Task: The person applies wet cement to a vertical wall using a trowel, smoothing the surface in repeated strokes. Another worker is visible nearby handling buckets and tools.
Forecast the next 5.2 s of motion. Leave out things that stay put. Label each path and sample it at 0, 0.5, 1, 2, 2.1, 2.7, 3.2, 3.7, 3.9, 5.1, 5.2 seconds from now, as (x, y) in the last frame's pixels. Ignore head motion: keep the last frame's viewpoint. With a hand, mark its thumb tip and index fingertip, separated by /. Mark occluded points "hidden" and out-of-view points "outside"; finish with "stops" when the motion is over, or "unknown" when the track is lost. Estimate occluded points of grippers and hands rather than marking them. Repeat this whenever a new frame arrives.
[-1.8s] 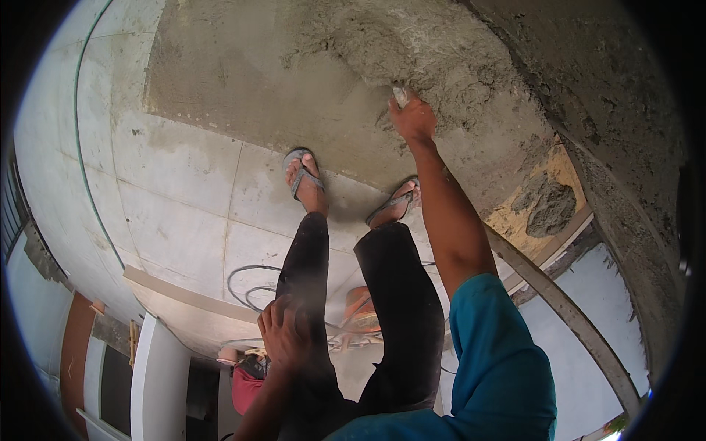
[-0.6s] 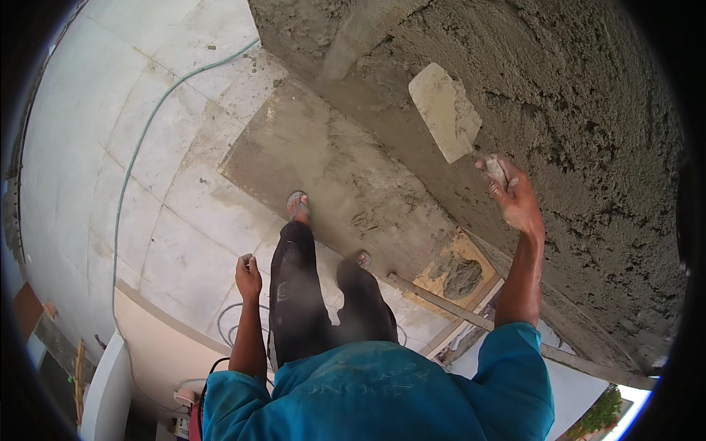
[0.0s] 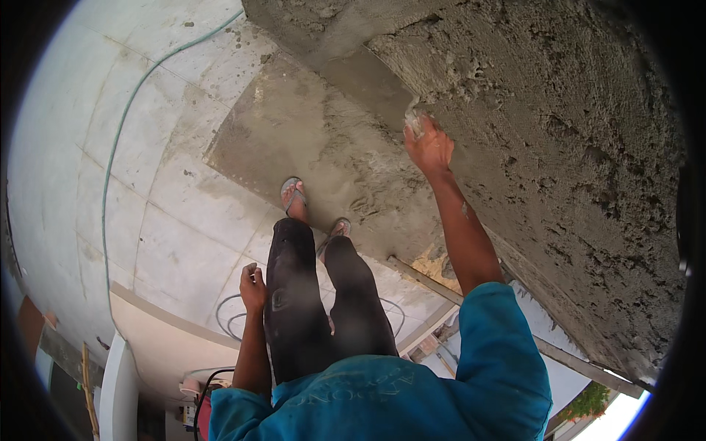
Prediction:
steel trowel with wooden handle: (402, 88) (489, 83) (588, 81) (367, 210) (345, 205) (362, 193) (321, 198) (378, 189) (402, 209) (415, 109) (435, 112)
left hand: (257, 268)/(255, 265) (254, 257)/(252, 252) (255, 254)/(253, 248) (299, 292)/(288, 281) (305, 293)/(295, 280) (296, 293)/(293, 280) (292, 291)/(291, 279) (295, 290)/(291, 279) (298, 279)/(292, 270) (257, 256)/(251, 248) (256, 255)/(251, 248)
right hand: (410, 130)/(419, 114) (487, 149)/(500, 127) (577, 168)/(580, 151) (368, 231)/(376, 221) (345, 228)/(353, 219) (362, 199)/(360, 199) (328, 213)/(335, 207) (380, 205)/(390, 197) (413, 225)/(421, 209) (419, 147)/(429, 133) (433, 153)/(443, 139)

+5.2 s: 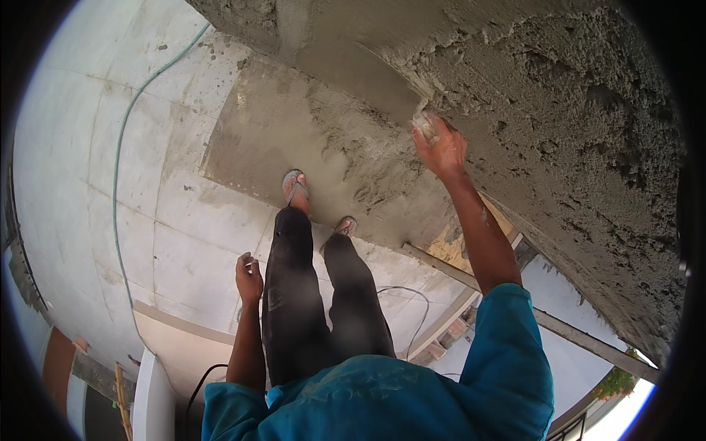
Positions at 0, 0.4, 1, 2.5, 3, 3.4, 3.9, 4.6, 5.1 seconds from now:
steel trowel with wooden handle: (407, 85) (489, 74) (484, 178) (467, 164) (497, 120) (448, 194) (305, 163) (315, 202) (368, 176)
left hand: (253, 261)/(248, 254) (251, 254)/(246, 246) (261, 261)/(255, 254) (274, 273)/(268, 266) (271, 279)/(264, 273) (288, 289)/(283, 284) (295, 289)/(293, 283) (292, 288)/(292, 284) (284, 285)/(284, 283)
right hand: (413, 130)/(422, 113) (492, 153)/(501, 130) (494, 202)/(501, 188) (481, 197)/(490, 185) (497, 171)/(504, 155) (438, 220)/(448, 212) (311, 182)/(319, 176) (326, 218)/(333, 212) (370, 197)/(382, 189)

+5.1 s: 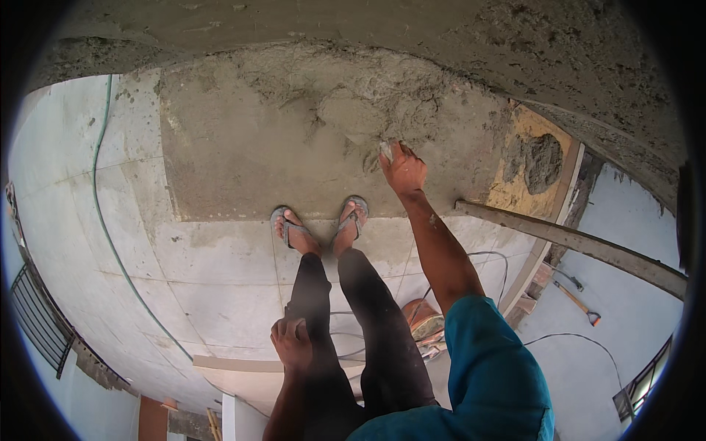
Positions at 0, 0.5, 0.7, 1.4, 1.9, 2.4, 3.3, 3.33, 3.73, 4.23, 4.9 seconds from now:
steel trowel with wooden handle: (366, 128) (442, 120) outside outside hidden outside (487, 149) (470, 158) (388, 173) (403, 155) (376, 142)
left hand: (301, 323)/(300, 319) (280, 335)/(278, 332) (301, 350)/(298, 345) (325, 329)/(321, 321) (319, 314)/(316, 306) (322, 327)/(319, 320) (361, 329)/(355, 323) (369, 330)/(360, 324) (398, 324)/(389, 316) (388, 323)/(383, 315) (384, 322)/(377, 315)
right hand: (382, 157)/(395, 140) (543, 140)/(514, 97) (626, 90)/(600, 33) (459, 23)/outside unknown

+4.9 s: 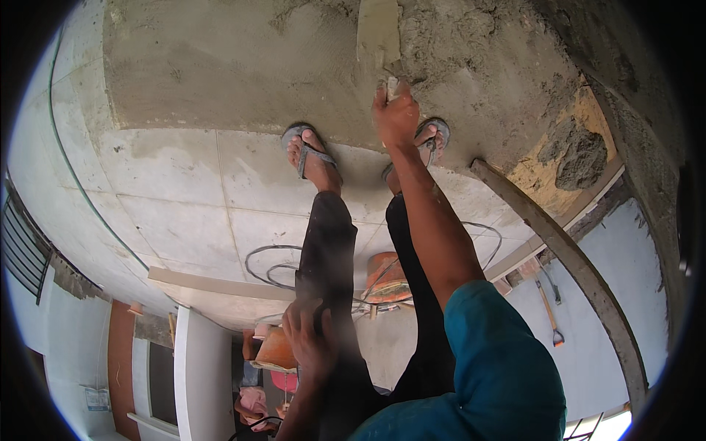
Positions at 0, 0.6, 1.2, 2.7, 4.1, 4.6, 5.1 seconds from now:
steel trowel with wooden handle: (382, 50) (369, 35) hidden hidden hidden hidden hidden
right hand: (379, 93)/(392, 87) (379, 73)/(398, 60) unknown

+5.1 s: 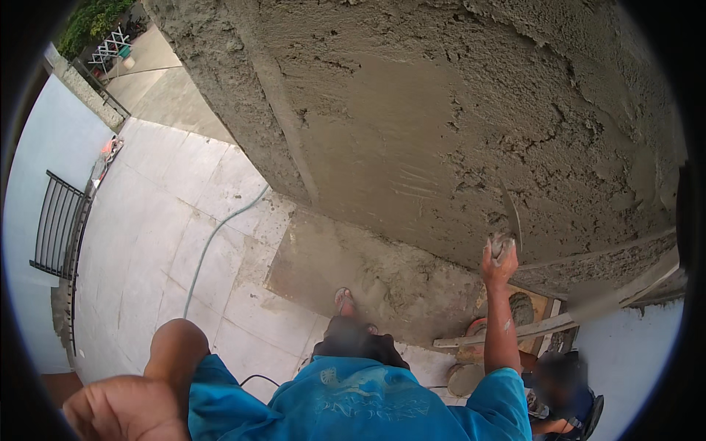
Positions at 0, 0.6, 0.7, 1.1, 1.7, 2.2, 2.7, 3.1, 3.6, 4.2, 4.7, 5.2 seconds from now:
steel trowel with wooden handle: (511, 224) (374, 307) (352, 306) (380, 294) (368, 296) (389, 276) (314, 214) (380, 82) (343, 153) (348, 40) (361, 159) (390, 56)
left hand: outside (318, 370)/(315, 355) (317, 367)/(313, 353) (307, 353)/(307, 347) (306, 350)/(307, 345) (308, 346)/(307, 340) (262, 295)/(262, 293) (223, 279)/(223, 281) (249, 254)/(251, 254) (250, 264)/(251, 265) stops
right hand: (483, 242)/(494, 236) (374, 319)/(381, 315) (357, 319)/(363, 315) (379, 300)/(379, 300) (374, 308)/(381, 305) (396, 287)/(403, 278) (361, 219)/(361, 210) (413, 117)/(417, 104) (361, 182)/(369, 166) (367, 76)/(379, 66) (380, 185)/(389, 172) (418, 98)/(428, 83)

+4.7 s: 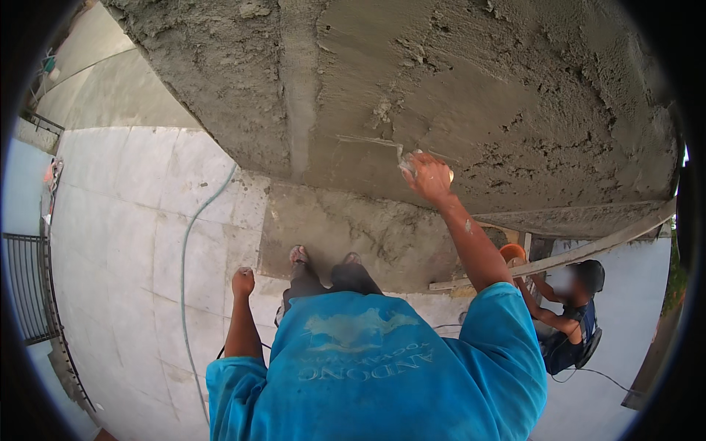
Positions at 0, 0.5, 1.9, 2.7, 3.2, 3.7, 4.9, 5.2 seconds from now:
steel trowel with wooden handle: (383, 143) (451, 55) (412, 285) (382, 268) (399, 265) (381, 250) (396, 256) (393, 255)
left hand: (249, 269)/(250, 270) (252, 268)/(253, 268) (317, 311)/(309, 310) (344, 284)/(342, 286) (334, 270)/(338, 270) (339, 260)/(344, 262) (352, 231)/(356, 230) (342, 232)/(343, 229)
right hand: (408, 170)/(414, 155) (483, 108)/(486, 90) (407, 301)/(412, 299) (380, 278)/(380, 281) (382, 273)/(385, 274) (376, 250)/(372, 253) (393, 270)/(390, 271) (388, 261)/(384, 263)

